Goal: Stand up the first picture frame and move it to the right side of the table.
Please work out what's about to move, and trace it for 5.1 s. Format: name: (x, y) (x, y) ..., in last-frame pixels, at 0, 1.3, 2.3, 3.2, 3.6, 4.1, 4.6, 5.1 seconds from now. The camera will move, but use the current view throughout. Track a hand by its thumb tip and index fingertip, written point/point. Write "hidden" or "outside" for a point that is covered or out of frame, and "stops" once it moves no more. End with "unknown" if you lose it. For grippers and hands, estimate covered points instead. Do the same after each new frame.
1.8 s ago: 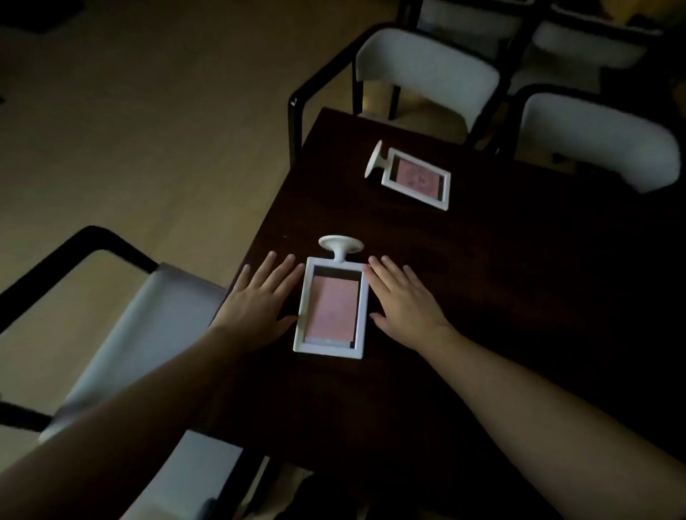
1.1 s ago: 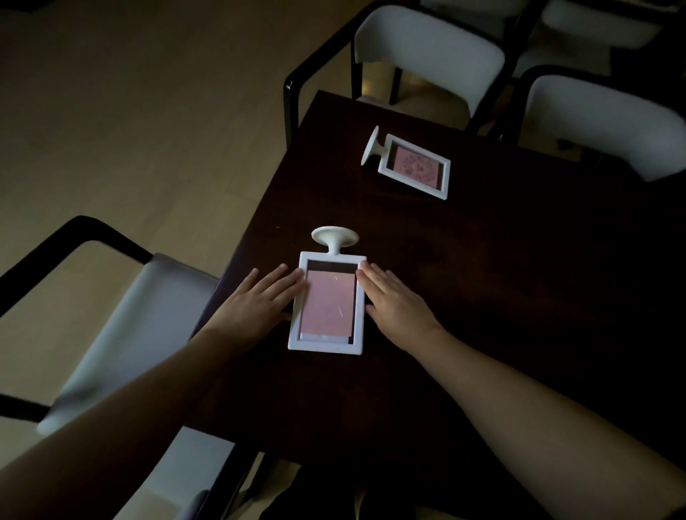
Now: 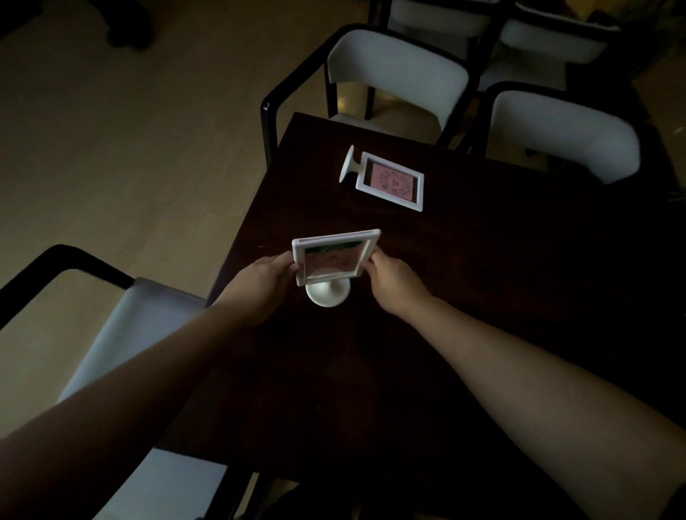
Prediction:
white picture frame with pink and green card: (333, 261) (341, 260) (460, 297) (629, 340) (668, 332) outside outside outside
left hand: (295, 266)/(298, 267) (326, 338)/(328, 296) (444, 380)/(442, 332) (595, 414)/(587, 368) (622, 397)/(619, 355) (672, 395)/(663, 352) outside outside
right hand: (364, 260)/(359, 255) (354, 333)/(348, 297) (466, 374)/(460, 334) (613, 416)/(604, 371) (636, 401)/(632, 361) (680, 396)/(676, 356) outside outside

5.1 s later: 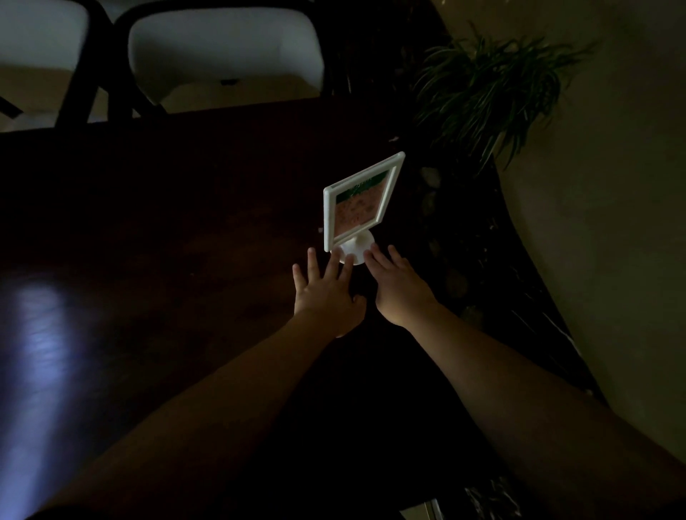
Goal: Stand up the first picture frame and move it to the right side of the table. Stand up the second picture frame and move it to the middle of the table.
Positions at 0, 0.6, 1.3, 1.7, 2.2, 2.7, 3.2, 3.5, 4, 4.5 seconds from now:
white picture frame with pink and green card: (359, 205) (366, 221) stops
left hand: (362, 292)/(349, 252) (336, 307)/(316, 263) (149, 383)/(115, 325) outside outside outside outside outside outside outside
right hand: (377, 286)/(367, 247) (357, 288)/(357, 252) (192, 358)/(197, 301) outside outside outside outside outside outside outside

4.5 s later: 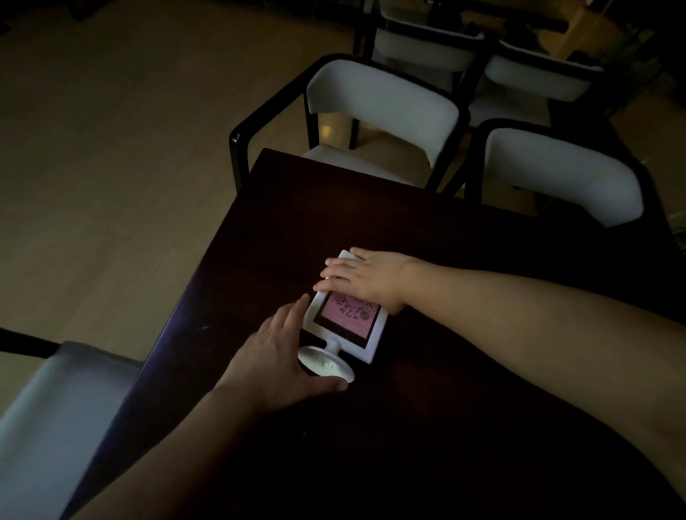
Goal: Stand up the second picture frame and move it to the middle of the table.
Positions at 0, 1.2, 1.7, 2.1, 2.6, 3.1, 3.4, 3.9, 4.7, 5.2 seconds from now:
white picture frame with pink patterned card: (349, 309) (354, 310) (343, 296) (344, 291) (360, 324) (361, 337) (361, 337) (369, 337) (510, 412) (625, 477)
left hand: (347, 385)/(307, 290) (376, 361)/(346, 290) (382, 376)/(355, 293) (363, 393)/(353, 324) (344, 442)/(344, 372) (337, 464)/(327, 389) (339, 452)/(324, 381) (331, 439)/(333, 381) outside/(472, 451) outside/(585, 512)
right hand: (390, 303)/(317, 279) (369, 328)/(388, 291) (372, 307)/(379, 278) (377, 314)/(389, 279) (387, 346)/(401, 317) (398, 389)/(414, 357) (354, 433)/(366, 383) (342, 433)/(354, 384) (485, 515)/(492, 459) outside

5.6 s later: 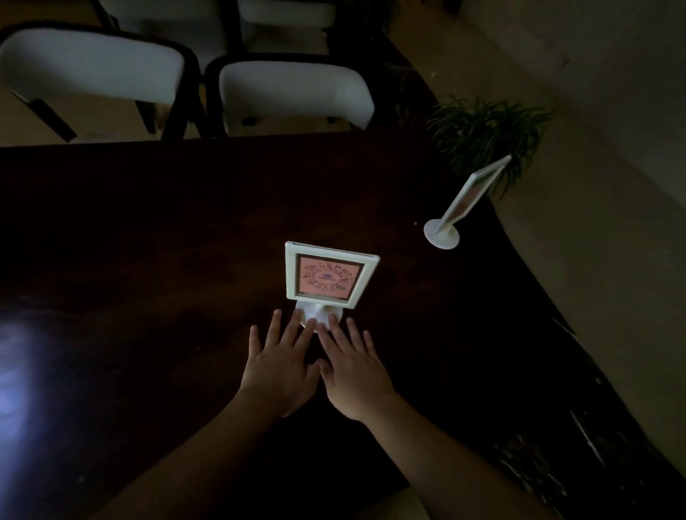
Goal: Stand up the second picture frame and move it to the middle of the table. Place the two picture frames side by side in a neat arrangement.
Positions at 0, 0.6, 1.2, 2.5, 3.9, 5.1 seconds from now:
white picture frame with pink patterned card: (327, 278) (382, 230) (403, 209) (438, 202) stops
left hand: (322, 357)/(312, 314) (375, 299)/(365, 266) (409, 271)/(392, 244) (445, 174)/(457, 169) (440, 175)/(456, 166) (435, 180)/(449, 170)
right hand: (318, 358)/(321, 321) (371, 301)/(372, 271) (403, 276)/(401, 245) (489, 172)/(478, 172) stops

